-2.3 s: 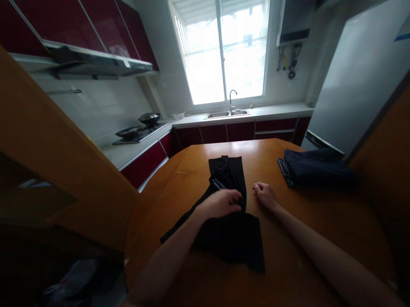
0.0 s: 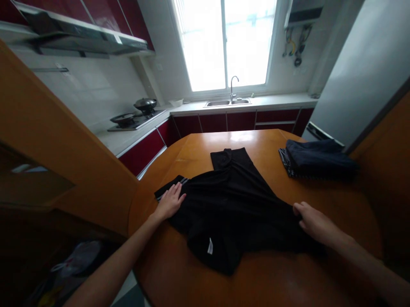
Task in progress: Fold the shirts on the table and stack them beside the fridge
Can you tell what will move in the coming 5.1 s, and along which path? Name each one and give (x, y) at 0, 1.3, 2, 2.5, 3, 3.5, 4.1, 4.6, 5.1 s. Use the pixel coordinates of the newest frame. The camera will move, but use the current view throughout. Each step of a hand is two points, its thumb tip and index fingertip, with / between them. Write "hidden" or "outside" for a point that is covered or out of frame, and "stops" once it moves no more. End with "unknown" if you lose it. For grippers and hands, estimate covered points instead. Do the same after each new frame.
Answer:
black polo shirt with striped sleeve: (234, 209) (233, 203) (230, 200) (228, 197) (227, 192) (228, 190) (238, 193) stops
left hand: (184, 195)/(181, 185) (212, 145)/(214, 142) (208, 146)/(208, 141) (168, 183)/(165, 182) (167, 192)/(164, 193) (168, 200)/(168, 194) (180, 223)/(181, 209) (221, 242)/(233, 238) (230, 270)/(244, 234)
right hand: (304, 221)/(297, 218) (252, 146)/(253, 143) (252, 143)/(253, 139) (290, 195)/(289, 195) (291, 213)/(290, 206) (299, 224)/(292, 220) (309, 219)/(300, 211) (288, 240)/(283, 244) (294, 252)/(270, 229)

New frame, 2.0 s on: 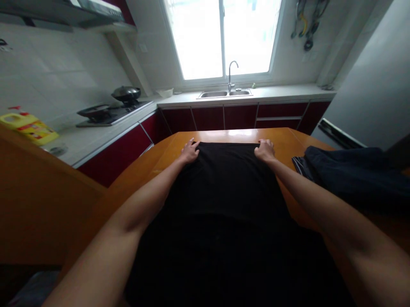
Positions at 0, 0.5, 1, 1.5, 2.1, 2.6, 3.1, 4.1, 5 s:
black polo shirt with striped sleeve: (227, 222) (224, 225) (224, 223) (225, 222) (240, 231) (242, 231) (243, 231) (245, 249) (245, 249)
left hand: (199, 151)/(199, 143) (136, 212)/(134, 206) (130, 232)/(127, 232) (127, 251)/(132, 233) outside/(142, 280) outside outside (216, 238)/(204, 214) (213, 181)/(209, 171)
right hand: (258, 149)/(259, 143) (324, 245)/(320, 239) (329, 278)/(322, 260) outside/(331, 293) outside/(350, 286) outside outside (267, 235)/(266, 210) (252, 177)/(255, 166)

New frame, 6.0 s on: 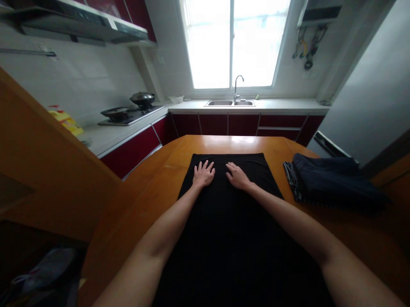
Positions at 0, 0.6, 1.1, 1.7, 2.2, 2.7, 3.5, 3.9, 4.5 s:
black polo shirt with striped sleeve: (236, 232) (236, 232) (236, 232) (236, 232) (236, 232) (236, 232) (236, 232) (236, 232) (226, 237)
left hand: (215, 169)/(213, 163) (215, 169)/(214, 163) (215, 170)/(214, 163) (234, 167)/(232, 160) (234, 170)/(232, 163) (209, 175)/(206, 166) (251, 261)/(252, 232) (251, 261)/(253, 232) unknown
right hand: (231, 172)/(229, 164) (257, 165)/(260, 157) (238, 164)/(243, 158) (250, 161)/(256, 155) (251, 161)/(256, 155) (250, 160)/(252, 154) (260, 193)/(266, 182) (282, 202)/(276, 192) (338, 252)/(334, 238)

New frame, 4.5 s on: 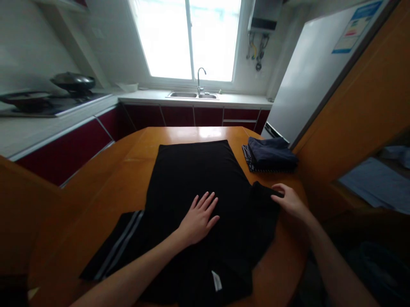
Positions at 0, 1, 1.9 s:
right hand: (272, 195)/(270, 188) (258, 177)/(253, 177) (251, 192)/(250, 189)

